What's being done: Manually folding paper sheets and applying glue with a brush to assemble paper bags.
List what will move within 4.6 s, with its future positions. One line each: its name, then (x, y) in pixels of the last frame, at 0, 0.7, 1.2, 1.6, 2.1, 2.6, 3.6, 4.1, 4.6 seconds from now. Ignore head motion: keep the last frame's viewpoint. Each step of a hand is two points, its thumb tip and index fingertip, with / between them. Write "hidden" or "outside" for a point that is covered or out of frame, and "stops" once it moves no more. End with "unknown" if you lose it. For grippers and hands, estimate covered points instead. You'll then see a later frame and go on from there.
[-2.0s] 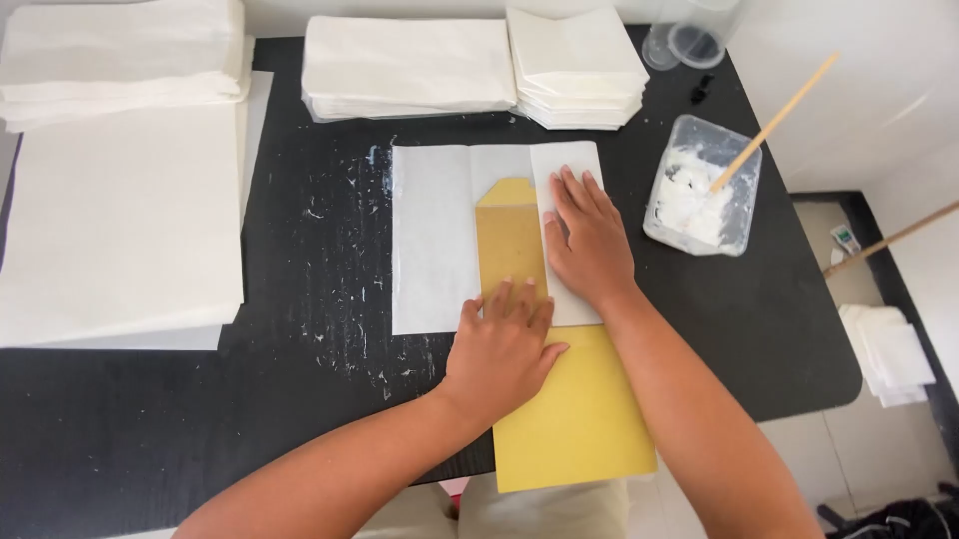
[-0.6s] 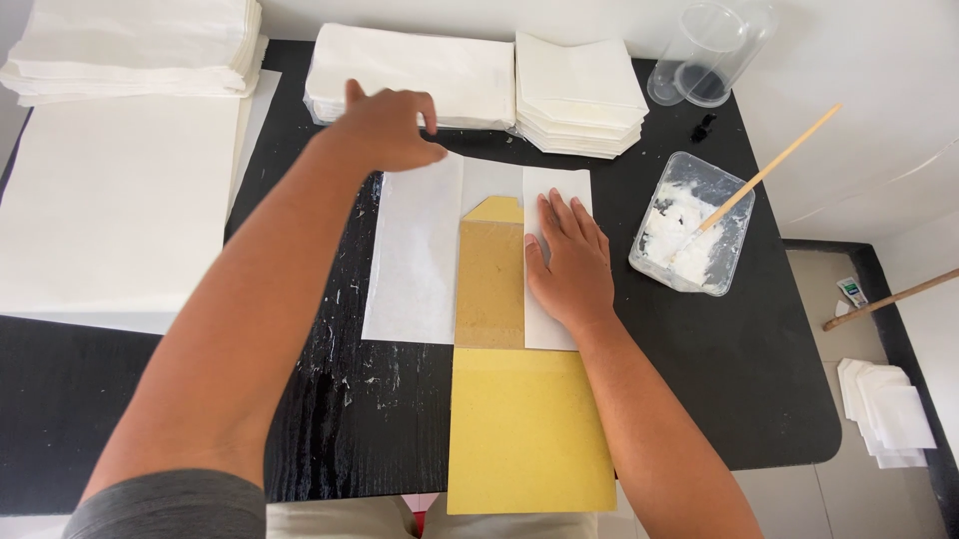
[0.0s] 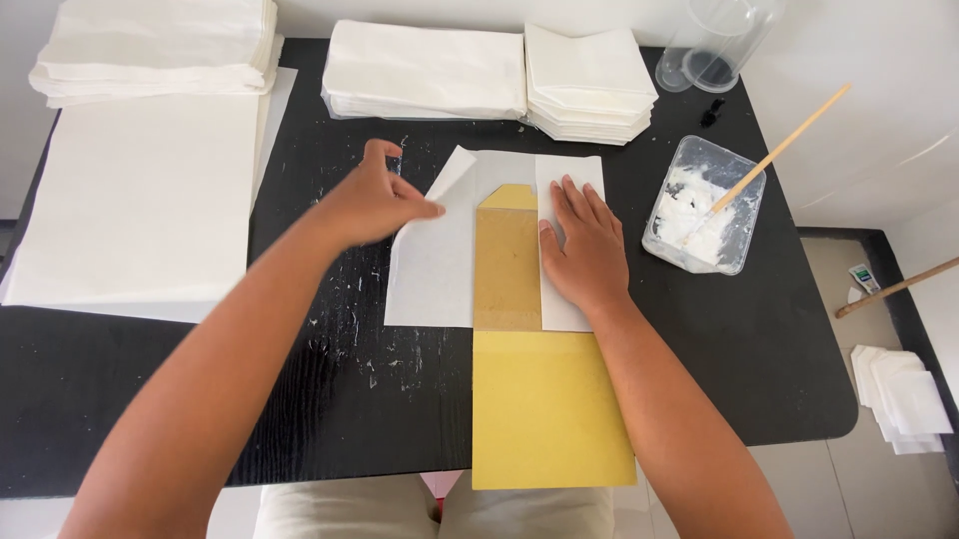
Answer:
white paper sheet folded into a bag: (468, 243) (466, 242) (520, 186) (509, 227) (525, 231) (539, 238) (552, 248) stops
left hand: (436, 211)/(395, 157) (462, 313)/(405, 245) (472, 306)/(458, 241) (490, 294)/(497, 231) (508, 294)/(521, 237) (518, 310)/(540, 257) (542, 348)/(561, 298) (546, 327)/(548, 281) (543, 273)/(541, 226)
right hand: (545, 226)/(553, 189) (543, 225)/(552, 190) (554, 227)/(552, 192) (559, 231)/(554, 189) (566, 239)/(562, 187) (576, 241)/(567, 181) (587, 229)/(583, 179) (566, 239)/(558, 193) (574, 225)/(576, 187)

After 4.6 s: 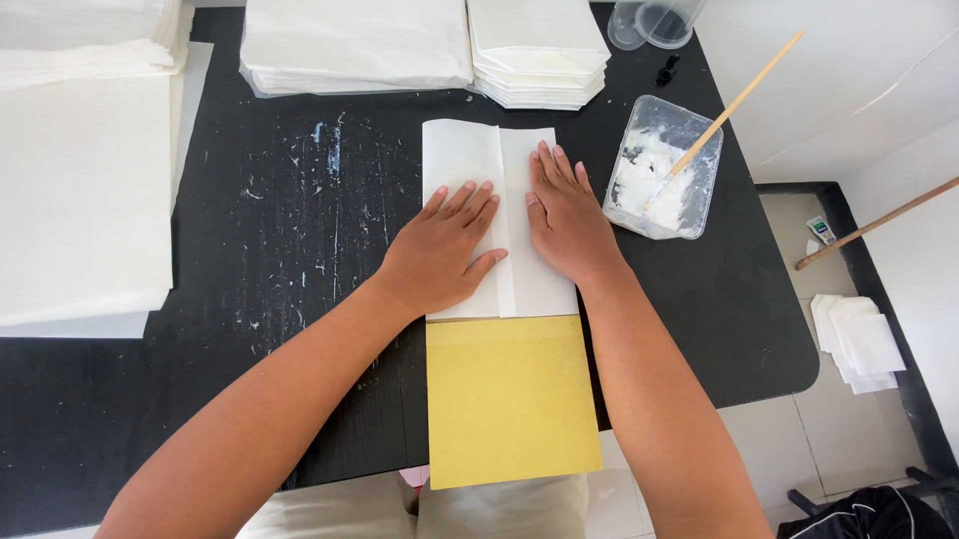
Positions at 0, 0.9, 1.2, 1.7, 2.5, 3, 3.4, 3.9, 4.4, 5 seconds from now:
white paper sheet folded into a bag: (503, 222) (492, 217) (466, 260) (419, 269) (419, 269) (413, 248) (417, 241) (401, 226) (416, 238) (400, 232)
yellow cardboard template: (509, 385) (509, 385) (482, 431) (464, 438) (442, 399) (448, 420) (436, 407) stops
left hand: (500, 252)/(495, 201) (494, 328)/(500, 263) (455, 419)/(434, 346) outside/(372, 469) (317, 455)/(325, 447) (406, 299)/(400, 248) (439, 204)/(424, 156) (447, 348)/(441, 284) (433, 195)/(428, 154) (440, 356)/(440, 290)
right hand: (531, 197)/(531, 156) (527, 195)/(529, 153) (512, 236)/(516, 194) (515, 391)/(541, 326) (487, 353)/(512, 296) (490, 256)/(470, 224) (467, 238)/(456, 196) stops

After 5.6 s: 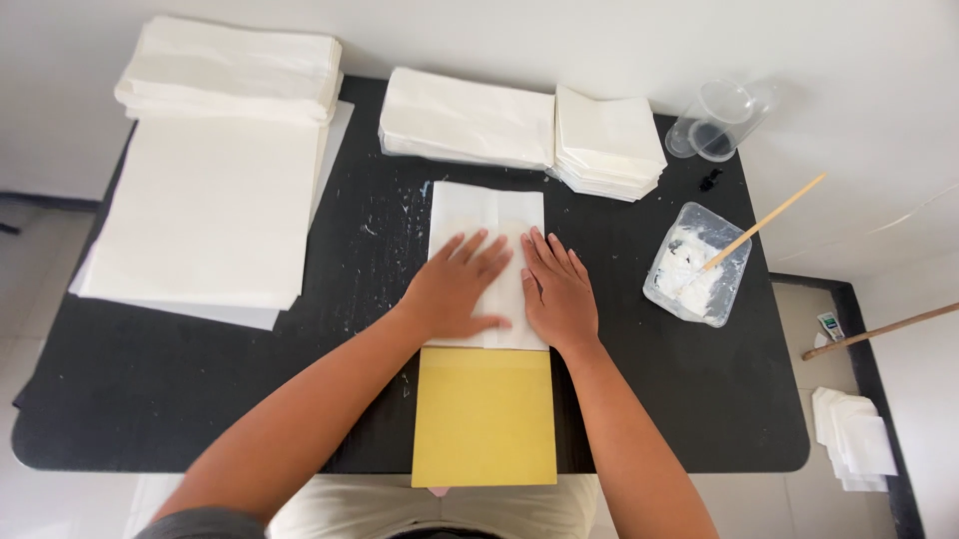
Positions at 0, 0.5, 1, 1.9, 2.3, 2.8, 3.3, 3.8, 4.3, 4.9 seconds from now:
yellow cardboard template: (484, 404) (484, 404) (484, 404) (494, 387) (494, 381) (492, 387) stops
left hand: (507, 329)/(507, 256) (506, 297)/(504, 245) (502, 347)/(505, 291) (460, 229)/(448, 210) (459, 228)/(442, 214) (459, 228)/(442, 211) (457, 241)/(467, 221) (472, 270)/(475, 239) (478, 234)/(463, 213) (459, 224)/(460, 211)
right hand: (526, 273)/(523, 237) (527, 271)/(523, 237) (526, 270)/(521, 235) (512, 227)/(528, 214) (512, 229)/(528, 220) (512, 226)/(530, 217) (520, 236)/(514, 219) (523, 257)/(507, 222) (519, 260)/(509, 217) (521, 262)/(512, 215)

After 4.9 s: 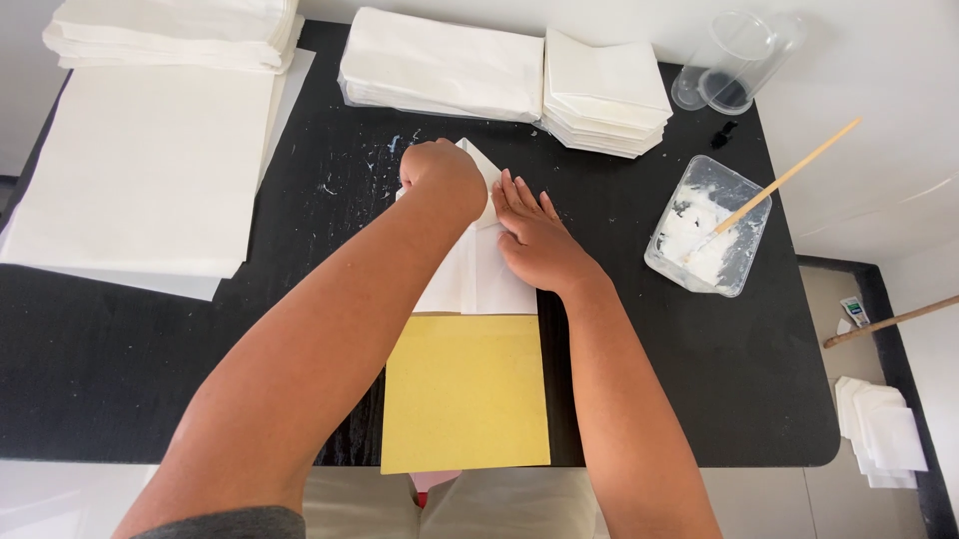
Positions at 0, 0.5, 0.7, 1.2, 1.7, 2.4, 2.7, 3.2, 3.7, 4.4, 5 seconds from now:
left hand: (437, 199)/(440, 186) (465, 197)/(474, 192) (439, 210)/(460, 206) (484, 191)/(456, 199) (472, 205)/(468, 206) (490, 215)/(489, 208) (490, 220)/(493, 207) (447, 187)/(450, 161) (472, 238)/(471, 196) (454, 267)/(470, 254) (418, 248)/(437, 262)
right hand: (505, 238)/(495, 186) (502, 238)/(492, 188) (503, 238)/(493, 187) (502, 238)/(494, 187) (515, 236)/(500, 180) (517, 235)/(502, 177) (517, 234)/(502, 179) (519, 227)/(503, 180) (481, 212)/(497, 183) (459, 231)/(492, 179) (451, 258)/(489, 180)

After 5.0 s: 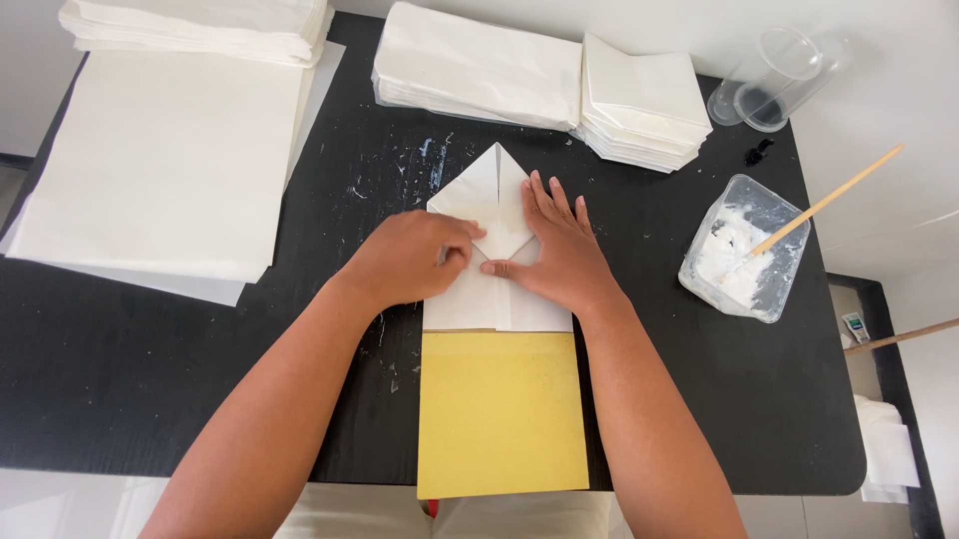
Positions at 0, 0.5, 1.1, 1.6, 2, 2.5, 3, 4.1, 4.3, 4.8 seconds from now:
left hand: (452, 254)/(470, 269) (512, 256)/(513, 161) (516, 277)/(515, 166) (496, 283)/(513, 163) (496, 281)/(511, 162) (508, 269)/(514, 166) (490, 330)/(488, 245) (485, 279)/(463, 286) (494, 226)/(488, 206) (516, 217)/(502, 143)
right hand: (482, 265)/(524, 187) (482, 271)/(525, 189) (500, 246)/(529, 187) (536, 214)/(550, 181) (533, 227)/(565, 178) (493, 243)/(524, 189) (487, 250)/(527, 187) (491, 254)/(524, 190) stops

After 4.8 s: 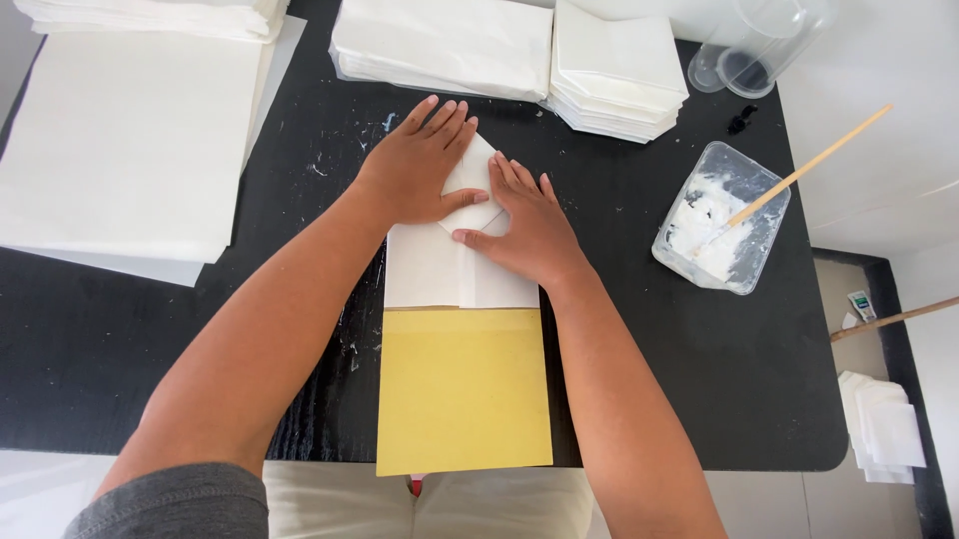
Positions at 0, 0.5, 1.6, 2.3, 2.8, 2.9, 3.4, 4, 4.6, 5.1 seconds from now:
white paper sheet folded into a bag: (465, 222) (466, 225) (460, 221) (461, 220) (460, 230) (461, 236) (462, 247) stops
yellow cardboard template: (463, 376) (463, 376) (463, 376) (463, 376) (462, 384) (460, 393) (453, 405) (450, 405) (451, 404) (438, 409)
left hand: (483, 195)/(467, 118) (474, 240)/(488, 192) (452, 229)/(474, 204) (454, 233)/(471, 205) (450, 233)/(465, 217) (449, 234)/(458, 228) (447, 228)/(457, 200) (447, 237)/(454, 201) (464, 230)/(471, 201) (457, 225)/(469, 201)
right hand: (461, 235)/(491, 166) (489, 186)/(494, 161) (483, 233)/(472, 209) (472, 234)/(467, 226) (473, 229)/(467, 225) (473, 226)/(468, 220) (472, 207)/(470, 204) (471, 206)/(466, 202) (475, 210)/(469, 210) (479, 213)/(471, 213)

